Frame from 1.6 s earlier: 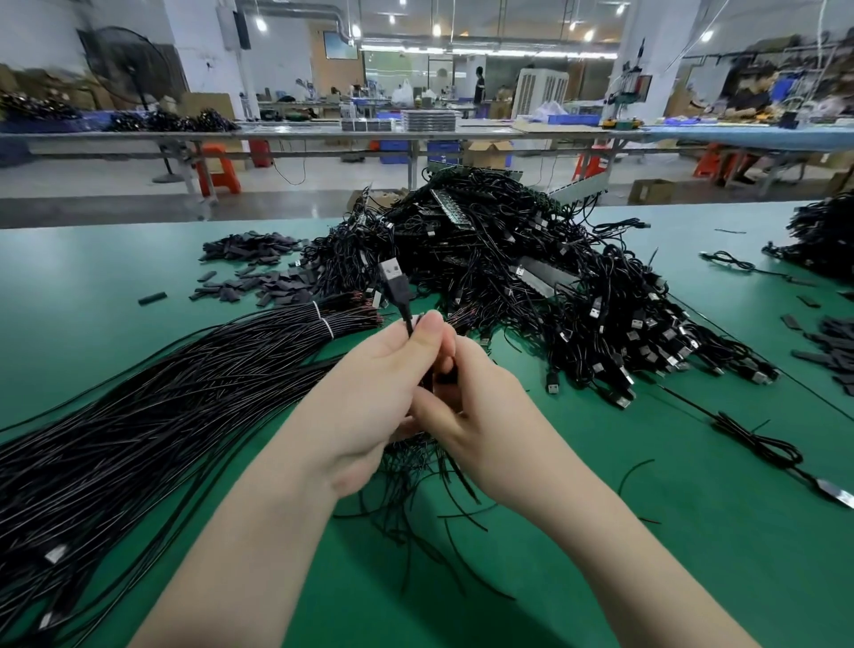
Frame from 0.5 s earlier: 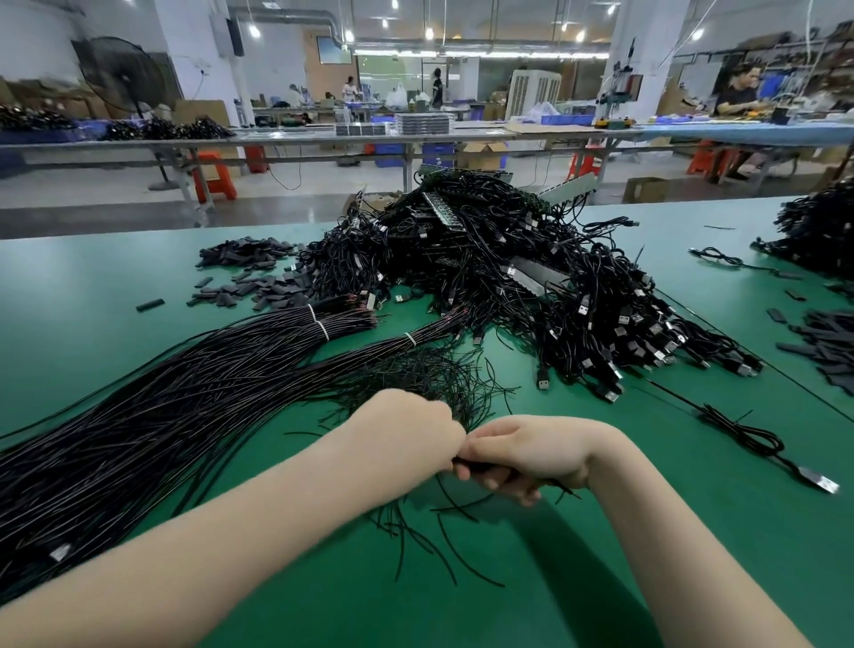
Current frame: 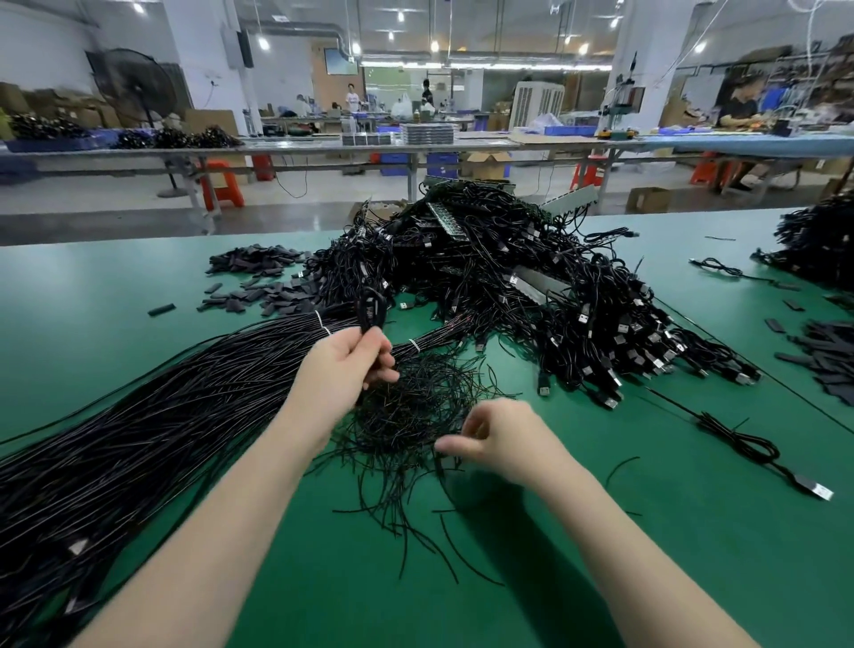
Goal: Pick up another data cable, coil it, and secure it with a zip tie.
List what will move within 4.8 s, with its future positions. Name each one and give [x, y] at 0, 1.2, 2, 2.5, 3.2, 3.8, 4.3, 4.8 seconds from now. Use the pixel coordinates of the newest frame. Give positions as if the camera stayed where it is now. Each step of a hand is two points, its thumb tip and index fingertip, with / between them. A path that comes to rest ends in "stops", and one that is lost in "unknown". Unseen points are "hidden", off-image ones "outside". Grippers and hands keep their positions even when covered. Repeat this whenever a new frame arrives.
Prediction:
black USB data cable: [371, 327] [408, 344] [426, 359] [487, 436] [428, 312] [422, 319] [416, 337] [424, 310]
thin black twist tie: hidden [431, 367] [436, 357] [487, 420] [432, 330] [425, 335] [418, 349] [424, 336]
left hand: [380, 329]/[393, 352] [411, 347]/[417, 374] [428, 365]/[418, 396] [491, 438]/[463, 456] [427, 319]/[440, 356] [420, 321]/[425, 365] [416, 336]/[423, 350] [417, 320]/[440, 325]
right hand: [430, 445]/[464, 447] [434, 361]/[436, 370] [443, 351]/[444, 353] [493, 414]/[487, 412] [436, 330]/[435, 339] [432, 339]/[431, 342] [441, 343]/[432, 342] [424, 337]/[410, 349]

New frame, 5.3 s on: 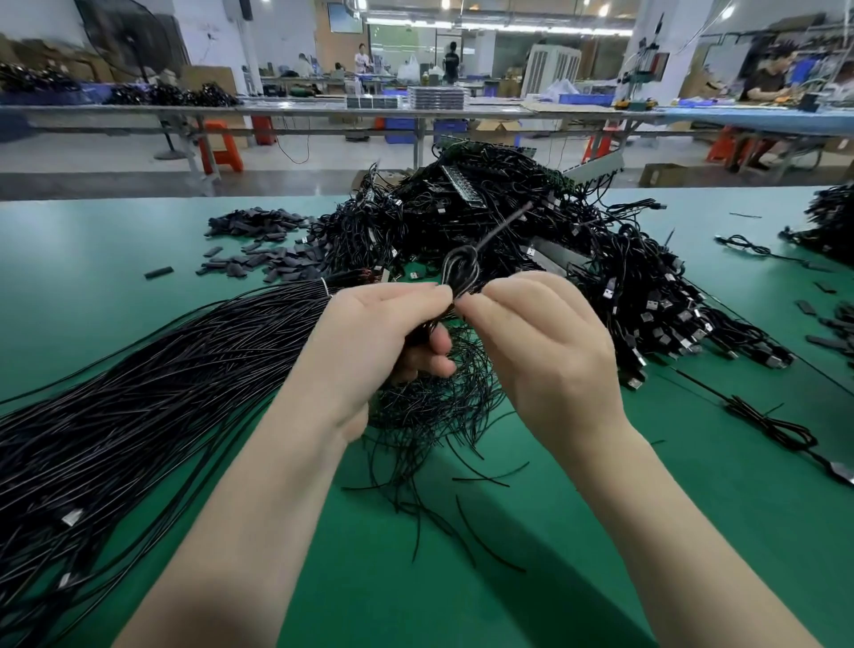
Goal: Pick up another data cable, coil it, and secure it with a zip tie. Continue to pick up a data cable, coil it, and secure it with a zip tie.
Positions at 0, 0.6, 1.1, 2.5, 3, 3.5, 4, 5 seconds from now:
black USB data cable: [451, 289] [456, 274] [453, 269] [441, 292] [538, 351] [716, 452] [702, 456] [702, 456]
black USB data cable: hidden hidden hidden hidden hidden hidden [174, 248] [411, 314]
left hand: [449, 282]/[471, 294] [444, 287]/[464, 285] [437, 282]/[458, 267] [436, 299]/[451, 328] [467, 360]/[468, 286] [221, 391]/[212, 378] [183, 250]/[185, 258] [234, 326]/[274, 309]
right hand: [484, 294]/[470, 290] [453, 305]/[442, 310] [455, 287]/[431, 311] [470, 306]/[458, 306] [528, 303]/[507, 315] [680, 442]/[707, 427] [461, 347]/[470, 302] [603, 317]/[598, 320]

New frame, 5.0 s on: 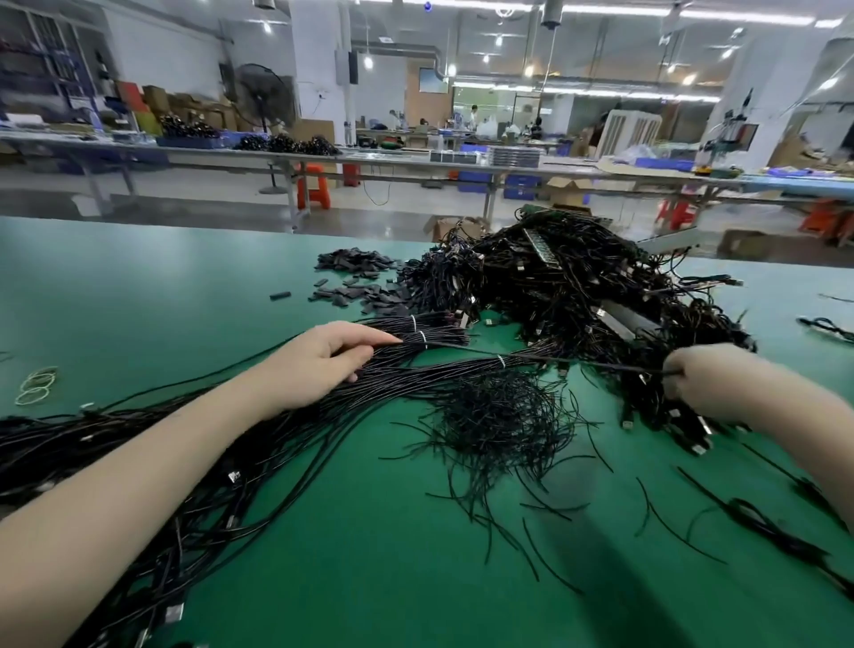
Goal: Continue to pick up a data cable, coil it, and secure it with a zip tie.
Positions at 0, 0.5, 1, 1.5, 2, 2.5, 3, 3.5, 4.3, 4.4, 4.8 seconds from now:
black USB data cable: [500, 355] [516, 349] [476, 403] [497, 359] [466, 409] [456, 362] [476, 361] [469, 367] [477, 371] [484, 377] [486, 380]
left hand: [372, 347]/[404, 339] [479, 304]/[484, 312] [453, 295]/[504, 320] [497, 350]/[533, 373] [509, 382]/[523, 437] [481, 330]/[480, 375] [484, 348]/[491, 380] [461, 311]/[490, 328] [488, 328]/[499, 362] [495, 331]/[506, 365] [489, 342]/[508, 379]
right hand: [668, 380]/[664, 383] [506, 342]/[489, 367] [469, 422]/[451, 455] [516, 368]/[508, 401] [525, 350]/[533, 405] [491, 383]/[519, 417] [506, 371]/[475, 358] [483, 377]/[498, 384] [460, 379]/[453, 373] [460, 383]/[455, 387] [473, 381]/[480, 394]

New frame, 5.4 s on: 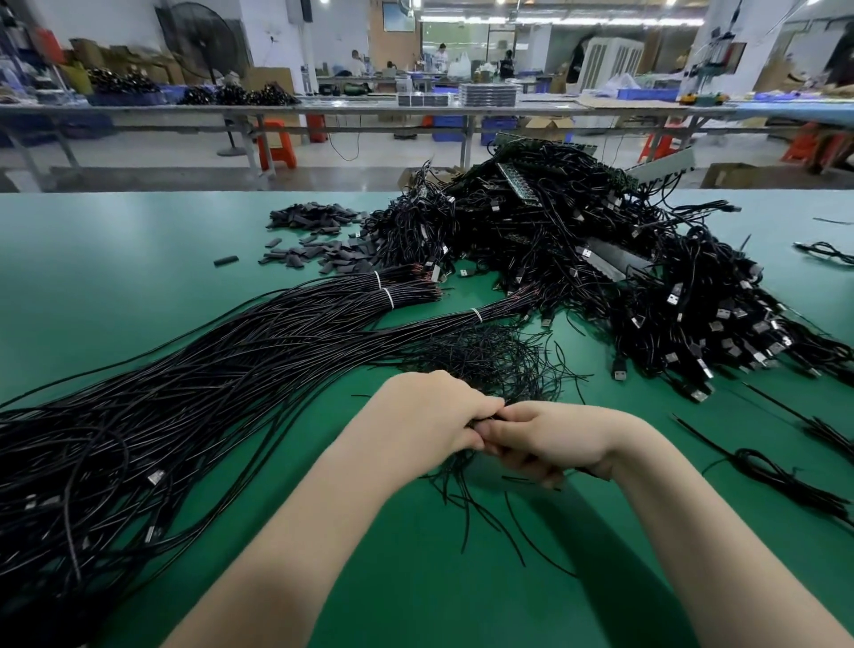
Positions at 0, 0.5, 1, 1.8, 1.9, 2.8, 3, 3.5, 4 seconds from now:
black USB data cable: [478, 428] [484, 408] [456, 371] [396, 306] [403, 310] [461, 368] [463, 370] [477, 395] [485, 322]
thin black twist tie: hidden hidden hidden [501, 428] [504, 404] [462, 371] [481, 377] [476, 388] [496, 335]
left hand: [488, 422]/[499, 396] [486, 406]/[488, 409] [448, 375]/[445, 389] [395, 308]/[409, 331] [404, 313]/[416, 338] [459, 363]/[444, 380] [458, 366]/[444, 380] [474, 391]/[464, 389] [489, 332]/[512, 349]
right hand: [470, 423]/[496, 449] [475, 398]/[489, 423] [470, 367]/[483, 360] [500, 424]/[519, 438] [496, 385]/[504, 398] [468, 364]/[470, 360] [479, 362]/[487, 363] [479, 369]/[482, 378] [498, 331]/[501, 342]

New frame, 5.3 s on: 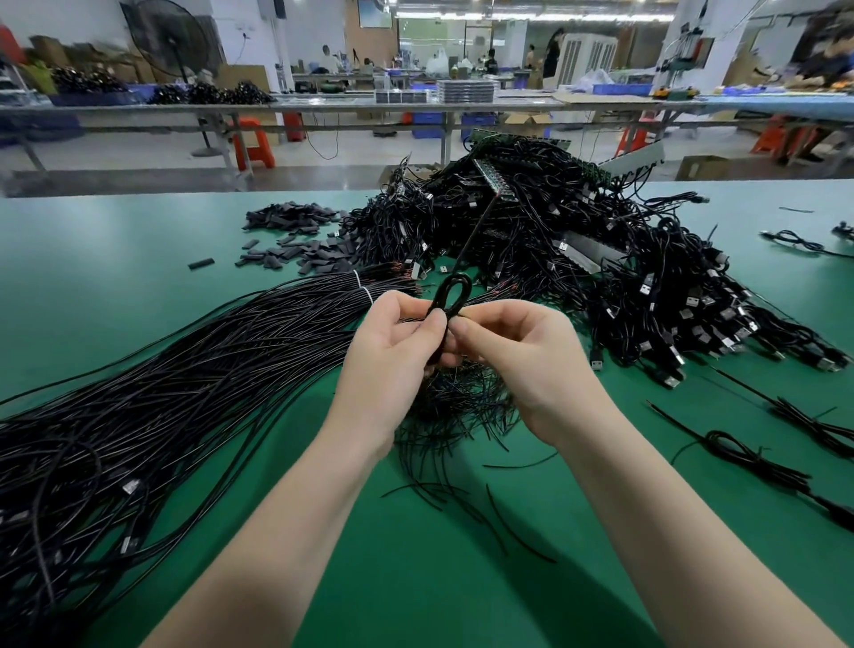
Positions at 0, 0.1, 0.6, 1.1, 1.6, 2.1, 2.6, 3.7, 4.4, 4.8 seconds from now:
black USB data cable: [444, 314] [445, 313] [440, 310] [436, 301] [414, 293] [443, 299] [454, 316] [463, 344] [441, 316] [426, 315]
thin black twist tie: [448, 322] [449, 321] [445, 318] [443, 313] [433, 301] [447, 317] [464, 331] [488, 361] [453, 329] [442, 316]
left hand: [442, 313]/[438, 316] [444, 312]/[440, 314] [436, 309]/[434, 311] [431, 303]/[427, 306] [417, 296]/[426, 278] [444, 303]/[463, 283] [460, 334]/[488, 309] [474, 365]/[500, 338] [449, 328]/[472, 301] [450, 322]/[445, 301]
right hand: [453, 326]/[451, 326] [454, 323]/[455, 326] [450, 320]/[447, 327] [457, 317]/[452, 323] [466, 292]/[458, 277] [453, 322]/[440, 335] [473, 332]/[463, 341] [482, 363]/[491, 375] [455, 333]/[464, 345] [460, 303]/[458, 316]

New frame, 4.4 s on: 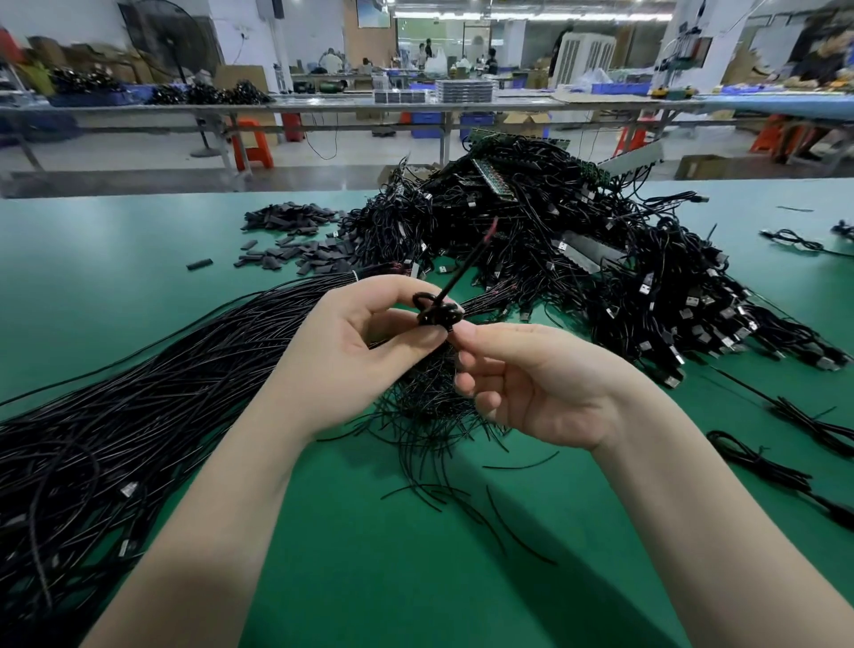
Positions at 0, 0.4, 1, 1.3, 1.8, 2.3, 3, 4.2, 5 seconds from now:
black USB data cable: [439, 317] [425, 315] [429, 296] [440, 295] [421, 284] [432, 302] [418, 292] [424, 306] [457, 321]
thin black twist tie: [451, 330] [441, 317] [436, 315] [448, 311] [443, 304] [449, 312] [442, 297] [451, 302] [457, 322]
left hand: [448, 329]/[470, 302] [449, 323]/[444, 301] [432, 315]/[439, 279] [449, 311]/[451, 275] [432, 299]/[431, 261] [440, 311]/[451, 270] [433, 297]/[432, 272] [451, 298]/[448, 278] [448, 342]/[451, 276]
right hand: [453, 334]/[462, 346] [459, 304]/[457, 317] [435, 315]/[423, 329] [439, 323]/[441, 325] [442, 297]/[429, 315] [455, 318]/[449, 324] [468, 286]/[461, 280] [467, 298]/[458, 299] [448, 321]/[441, 306]

